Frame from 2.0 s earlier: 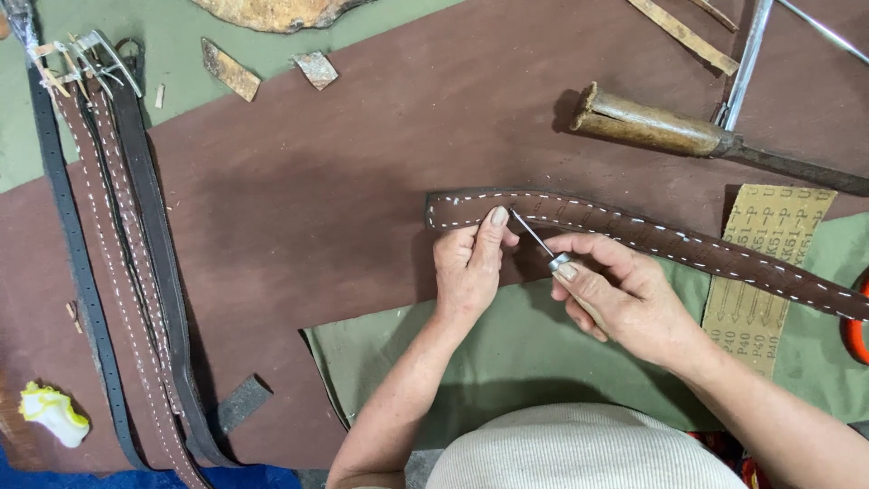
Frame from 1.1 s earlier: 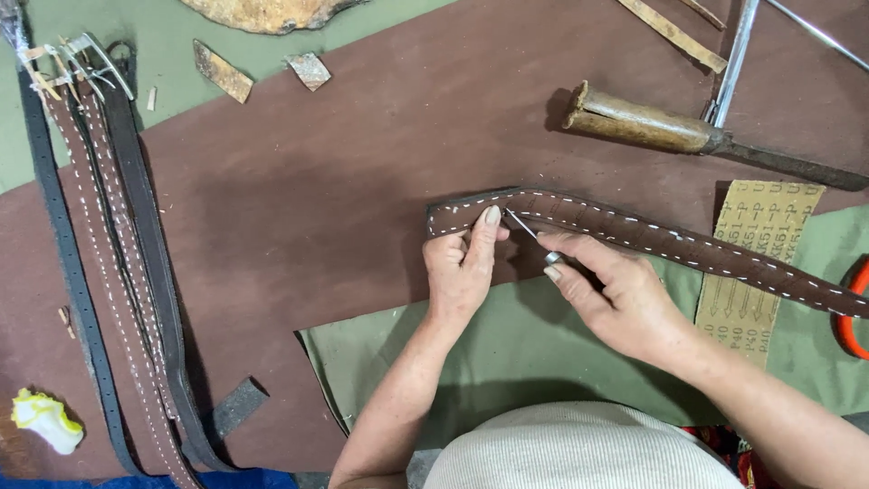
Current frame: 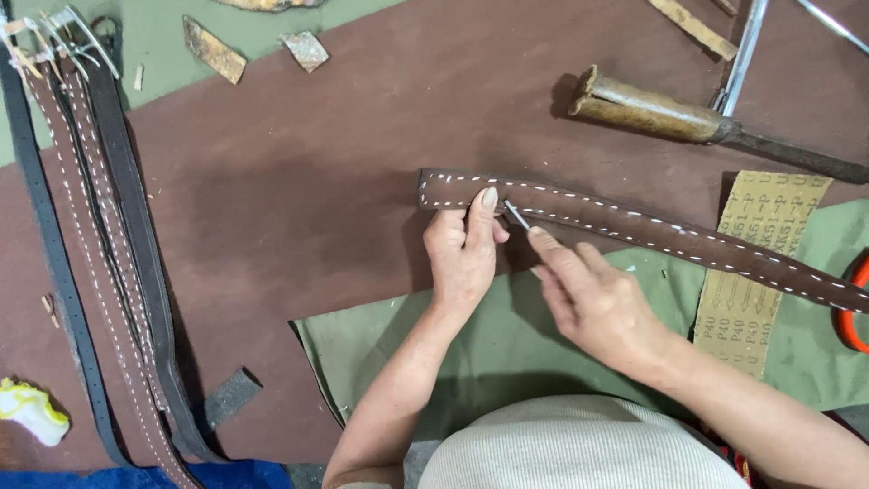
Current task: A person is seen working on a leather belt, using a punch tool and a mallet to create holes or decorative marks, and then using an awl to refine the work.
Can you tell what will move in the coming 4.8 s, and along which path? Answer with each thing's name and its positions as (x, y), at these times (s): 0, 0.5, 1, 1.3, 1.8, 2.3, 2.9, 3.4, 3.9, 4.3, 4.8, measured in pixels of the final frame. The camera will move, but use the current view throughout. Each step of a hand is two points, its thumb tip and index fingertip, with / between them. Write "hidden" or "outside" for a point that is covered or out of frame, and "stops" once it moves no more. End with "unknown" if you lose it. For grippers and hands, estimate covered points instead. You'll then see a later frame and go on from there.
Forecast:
brown leather belt with white stitching: (649, 231) (643, 227) (640, 227) (644, 230) (724, 252) (678, 245) (688, 263) (680, 253) (723, 269) (680, 247) (652, 256)
awl with pale wooden handle: (550, 257) (566, 261) (559, 259) (562, 250) (572, 239) (570, 241) (575, 260) (566, 235) (571, 244) (556, 242) (560, 256)
left hand: (490, 197)/(502, 222) (485, 198)/(500, 232) (488, 197)/(501, 230) (498, 205)/(505, 225) (498, 204)/(501, 207) (499, 204)/(499, 206) (500, 208)/(501, 232) (502, 204)/(501, 215) (507, 200)/(502, 202) (501, 196)/(495, 193) (495, 197)/(502, 222)
right hand: (544, 275)/(532, 247) (565, 271)/(545, 240) (560, 267)/(543, 236) (556, 264)/(534, 234) (569, 243)/(543, 231) (566, 267)/(542, 234) (566, 259)/(543, 229) (583, 259)/(538, 227) (557, 248)/(535, 219) (550, 260)/(522, 224) (546, 269)/(533, 237)

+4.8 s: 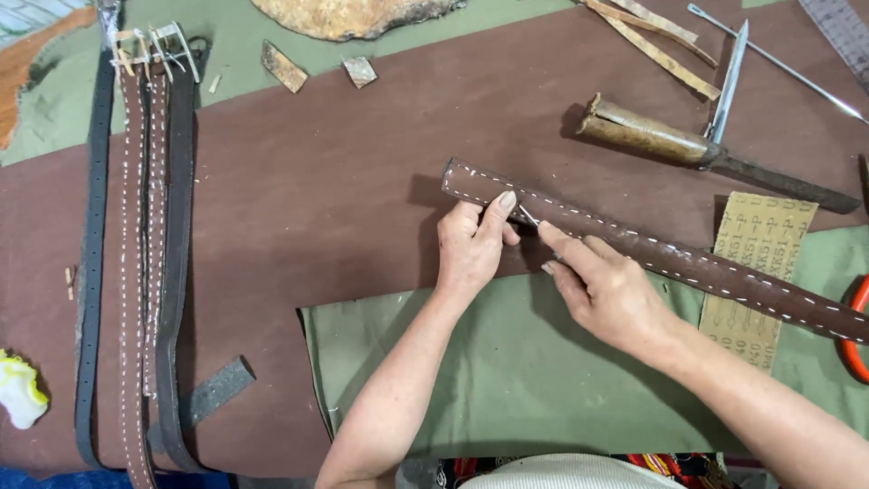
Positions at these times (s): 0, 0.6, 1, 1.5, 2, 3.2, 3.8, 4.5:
brown leather belt with white stitching: (654, 255) (629, 234) (603, 213) (612, 216) (614, 231) (674, 261) (625, 234) (622, 232)
awl with pale wooden handle: (568, 257) (579, 247) (567, 235) (561, 234) (571, 238) (568, 244) (564, 245) (560, 242)
left hand: (510, 195)/(515, 221) (501, 194)/(508, 235) (495, 182)/(499, 238) (497, 185)/(499, 237) (502, 194)/(498, 233) (496, 191)/(503, 224) stops
right hand: (554, 270)/(542, 236) (573, 258)/(554, 225) (558, 245)/(542, 214) (552, 246)/(537, 211) (589, 268)/(547, 221) (559, 250)/(541, 233) (551, 249)/(540, 225) (547, 247)/(534, 223)

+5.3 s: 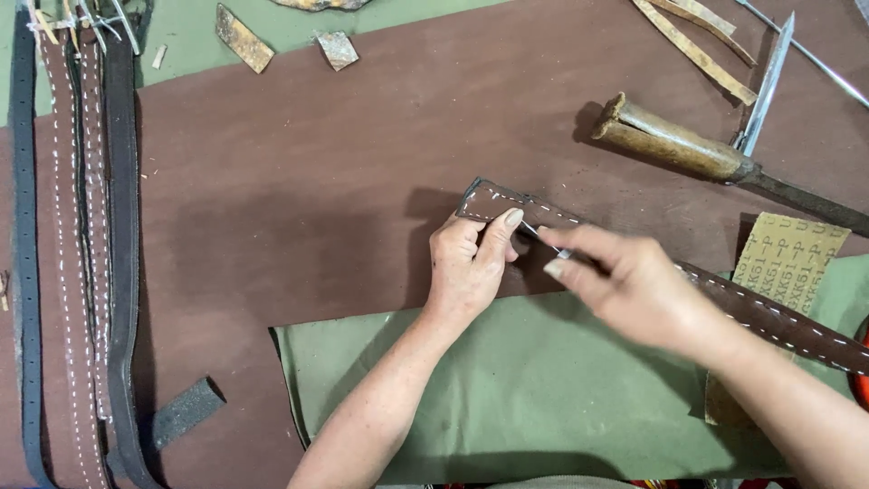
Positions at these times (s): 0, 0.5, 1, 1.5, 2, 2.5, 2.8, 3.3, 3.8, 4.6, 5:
brown leather belt with white stitching: (686, 277) (669, 274) (669, 274) (644, 257) (648, 261) (643, 258) (645, 262) (706, 297) (695, 278) (647, 262) (656, 269)
awl with pale wooden handle: (573, 259) (570, 266) (573, 280) (562, 278) (579, 301) (581, 297) (566, 307) (629, 248) (616, 265) (577, 301) (582, 296)
left hand: (513, 213)/(517, 239) (498, 221)/(506, 231) (494, 224)/(503, 232) (503, 219)/(499, 266) (501, 224)/(507, 234) (501, 225)/(510, 230) (501, 224)/(508, 229) (506, 223)/(505, 241) (502, 222)/(501, 217) (500, 218)/(500, 213) (502, 224)/(504, 226)
right hand: (562, 269)/(540, 246) (560, 275)/(539, 246) (561, 273)/(536, 253) (590, 386)/(554, 270) (532, 284)/(529, 273) (540, 283)/(536, 275) (534, 291)/(525, 293) (584, 245)/(584, 231) (559, 260)/(565, 245) (543, 286)/(534, 278) (544, 274)/(533, 271)

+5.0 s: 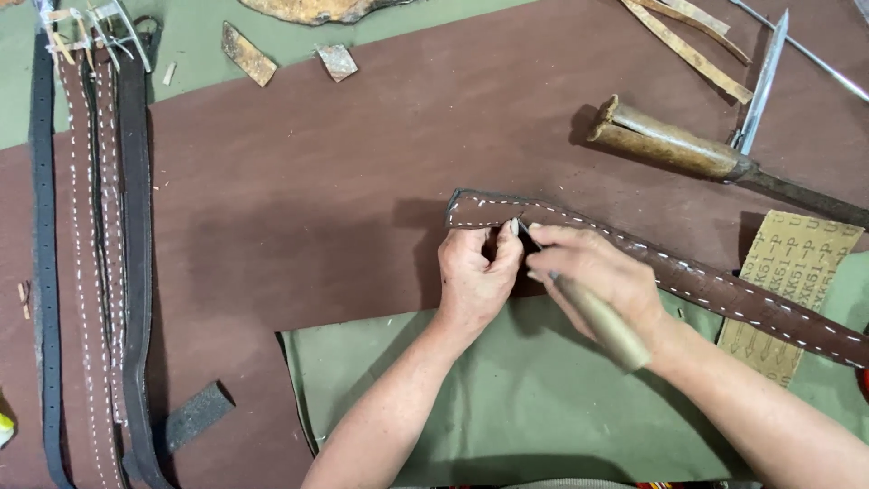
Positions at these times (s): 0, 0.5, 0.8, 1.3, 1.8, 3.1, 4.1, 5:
brown leather belt with white stitching: (660, 270) (687, 280) (704, 293) (625, 255) (696, 278) (671, 271) (681, 271) (681, 274)
awl with pale wooden handle: (584, 299) (628, 276) (650, 245) (723, 213) (651, 268) (614, 286) (629, 273) (626, 282)
left hand: (504, 228)/(507, 230) (516, 233)/(511, 238) (525, 231)/(522, 226) (506, 221)/(497, 250) (514, 228)/(515, 254) (513, 224)/(517, 262) (510, 221)/(518, 258) (510, 222)/(520, 253)
right hand: (546, 277)/(534, 274) (554, 243)/(561, 240) (554, 233)/(568, 229) (626, 216)/(646, 210) (566, 248)/(587, 251) (547, 245)/(555, 246) (546, 239)/(564, 239) (543, 246)/(555, 247)

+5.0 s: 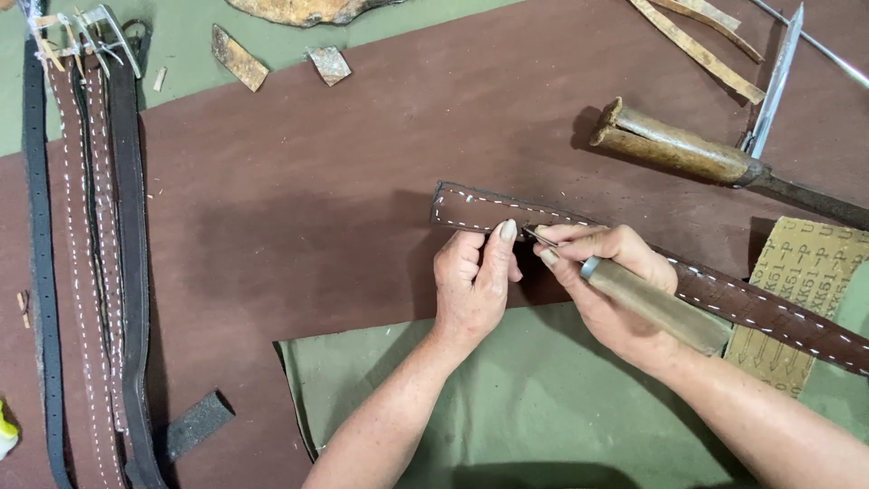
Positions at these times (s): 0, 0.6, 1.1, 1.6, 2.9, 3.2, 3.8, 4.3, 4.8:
brown leather belt with white stitching: (684, 280) (679, 280) (672, 282) (682, 287) (687, 284) (682, 285) (672, 289) (681, 289) (666, 285)
awl with pale wooden handle: (627, 288) (617, 292) (591, 319) (621, 297) (632, 290) (625, 292) (592, 326) (629, 303) (606, 318)
right hand: (542, 250)/(554, 252) (544, 249)/(553, 252) (531, 259)/(531, 264) (550, 250)/(558, 254) (545, 248)/(564, 253) (541, 248)/(558, 253) (532, 263)/(538, 273) (540, 262)/(558, 266) (532, 267)/(547, 269)

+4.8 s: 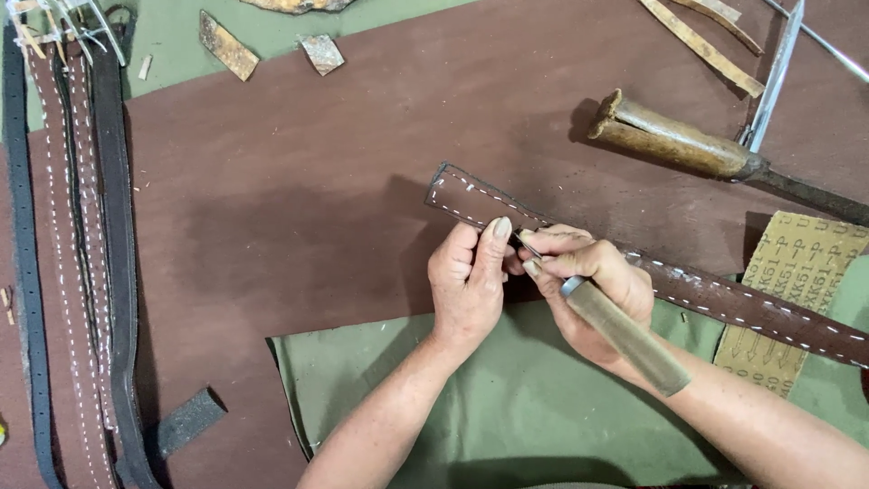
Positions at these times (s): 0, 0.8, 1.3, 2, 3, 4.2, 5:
brown leather belt with white stitching: (663, 280) (671, 284) (675, 285) (690, 287) (657, 291) (661, 283) (667, 289)
awl with pale wooden handle: (603, 314) (619, 302) (618, 296) (635, 300) (581, 335) (602, 315) (610, 319)
right hand: (529, 262)/(544, 265) (532, 259)/(553, 262) (533, 252)/(548, 258) (540, 255)/(561, 262) (519, 273)/(522, 272) (527, 263)/(542, 264) (532, 260)/(543, 265)

